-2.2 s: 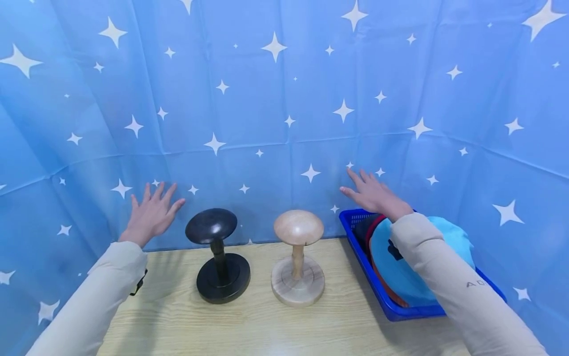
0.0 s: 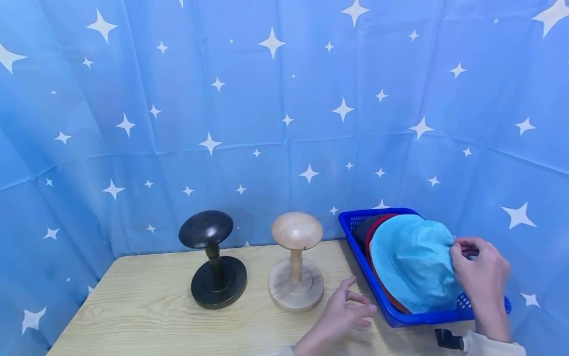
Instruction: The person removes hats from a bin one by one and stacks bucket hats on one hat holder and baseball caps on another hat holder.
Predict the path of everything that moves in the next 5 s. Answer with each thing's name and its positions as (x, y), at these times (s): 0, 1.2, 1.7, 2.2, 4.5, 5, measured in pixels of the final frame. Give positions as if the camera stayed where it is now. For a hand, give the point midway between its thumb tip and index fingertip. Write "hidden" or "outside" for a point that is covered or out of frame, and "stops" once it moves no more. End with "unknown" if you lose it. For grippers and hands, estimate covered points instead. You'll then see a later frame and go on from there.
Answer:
light blue bucket hat: (420, 261) (420, 261) (422, 255) (433, 250) (397, 254) (395, 249)
left hand: (372, 289) (384, 293) (384, 293) (384, 292) (361, 248) (355, 245)
right hand: (466, 241) (466, 232) (472, 218) (493, 215) unknown

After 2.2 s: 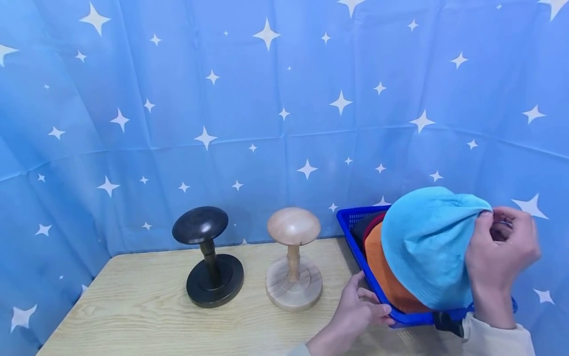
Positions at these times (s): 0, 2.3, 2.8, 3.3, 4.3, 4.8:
light blue bucket hat: (434, 245) (396, 249) (393, 244) (341, 234) (300, 230) (296, 232)
left hand: (384, 290) (359, 243) (352, 240) (301, 239) (260, 236) (254, 237)

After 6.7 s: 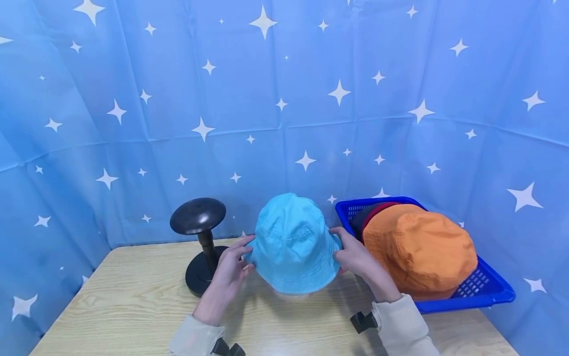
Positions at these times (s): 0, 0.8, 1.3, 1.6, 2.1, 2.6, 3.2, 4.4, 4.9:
left hand: (259, 242) (259, 243) (259, 245) (254, 242) (257, 234) (297, 250) (362, 269) (382, 275) (382, 274)
right hand: (339, 243) (337, 247) (340, 247) (343, 243) (356, 230) (404, 225) (434, 229) (451, 223) (475, 205)

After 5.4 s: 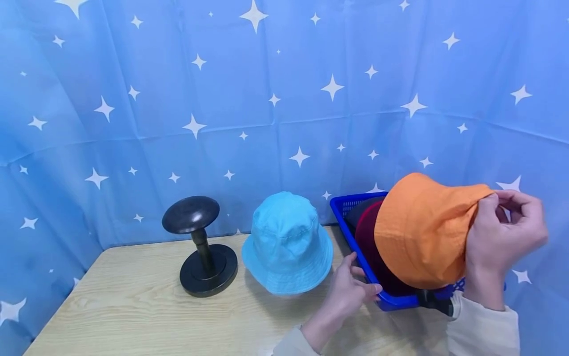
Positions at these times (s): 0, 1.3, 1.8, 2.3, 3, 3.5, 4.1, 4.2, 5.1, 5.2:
orange bucket hat: (427, 230) (411, 243) (413, 242) (417, 238) (383, 222) (330, 216) (297, 216) (297, 216) (294, 225) (294, 225)
left hand: (376, 269) (364, 253) (364, 252) (364, 246) (327, 229) (279, 225) (252, 220) (252, 221) (253, 225) (252, 225)
right hand: (505, 192) (485, 216) unknown

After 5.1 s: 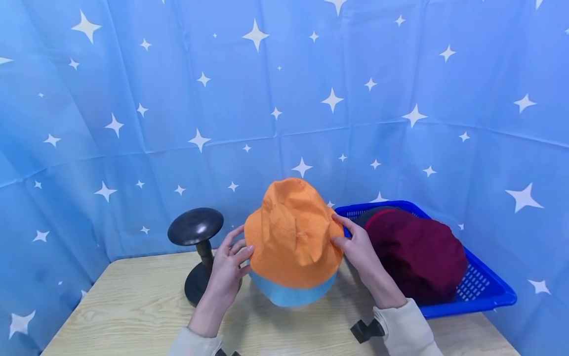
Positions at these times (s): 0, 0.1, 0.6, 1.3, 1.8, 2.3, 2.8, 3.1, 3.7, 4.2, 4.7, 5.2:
orange bucket hat: (294, 234) (294, 235) (292, 237) (290, 237) (290, 236) (290, 240) (289, 243) (289, 246) (289, 249) stops
left hand: (255, 235) (255, 235) (257, 237) (256, 232) (257, 234) (258, 237) (258, 240) (259, 241) (259, 245) (260, 248) stops
right hand: (340, 227) (340, 228) (336, 232) (335, 234) (335, 236) (333, 242) (333, 246) (332, 248) (330, 252) stops

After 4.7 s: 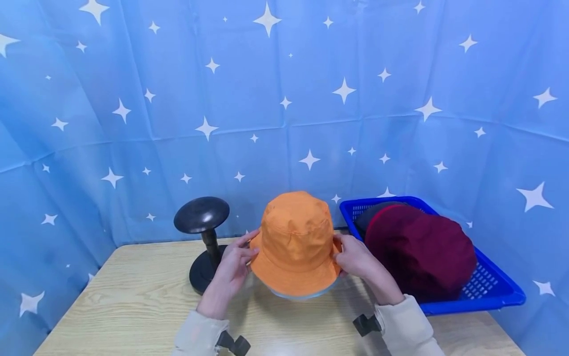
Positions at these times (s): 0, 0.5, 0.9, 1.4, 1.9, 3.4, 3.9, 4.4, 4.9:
left hand: (266, 240) (265, 243) (265, 246) (263, 242) (260, 238) (388, 279) stops
right hand: (338, 247) (338, 250) (337, 248) (340, 250) (341, 249) (455, 227) (454, 232) (470, 212) (470, 209)

